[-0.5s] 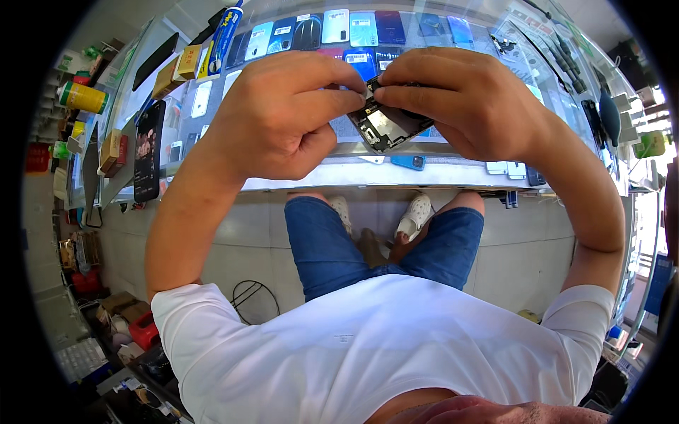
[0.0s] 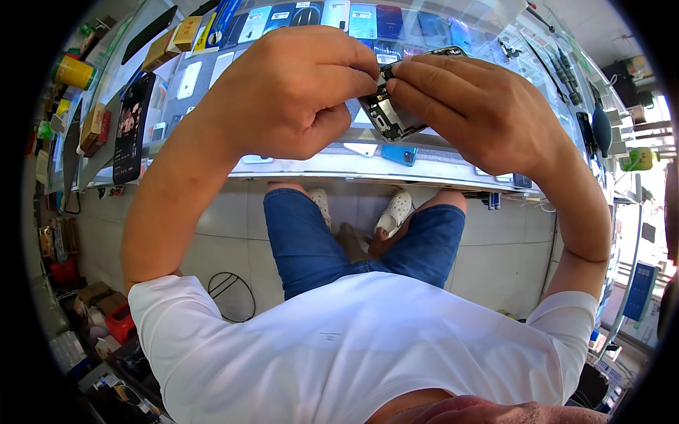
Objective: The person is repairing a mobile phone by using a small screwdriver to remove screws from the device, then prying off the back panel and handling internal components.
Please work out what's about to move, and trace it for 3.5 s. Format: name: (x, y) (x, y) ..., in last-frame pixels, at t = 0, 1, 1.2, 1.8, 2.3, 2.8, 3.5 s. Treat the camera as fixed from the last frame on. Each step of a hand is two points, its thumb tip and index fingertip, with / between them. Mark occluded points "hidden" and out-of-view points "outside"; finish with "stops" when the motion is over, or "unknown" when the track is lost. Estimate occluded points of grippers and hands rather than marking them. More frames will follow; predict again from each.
opened phone with exposed internals: (401, 102) (400, 105) (403, 103) (401, 106) (401, 100) (403, 99) (429, 97)
gold flip-top cigarette pack: (169, 46) (169, 46) (169, 46) (169, 46) (176, 36) (183, 28) (388, 38)
left hand: (324, 92)/(367, 82) (333, 90)/(373, 85) (333, 90)/(375, 85) (335, 97)/(369, 90) (217, 19)/(233, 4) (178, 41)/(188, 8) (390, 63)/outside
right hand: (427, 117)/(410, 88) (427, 110)/(409, 89) (425, 109)/(425, 96) (434, 113)/(410, 90) (428, 103)/(412, 92) (431, 85)/(407, 68) (440, 32)/(432, 15)

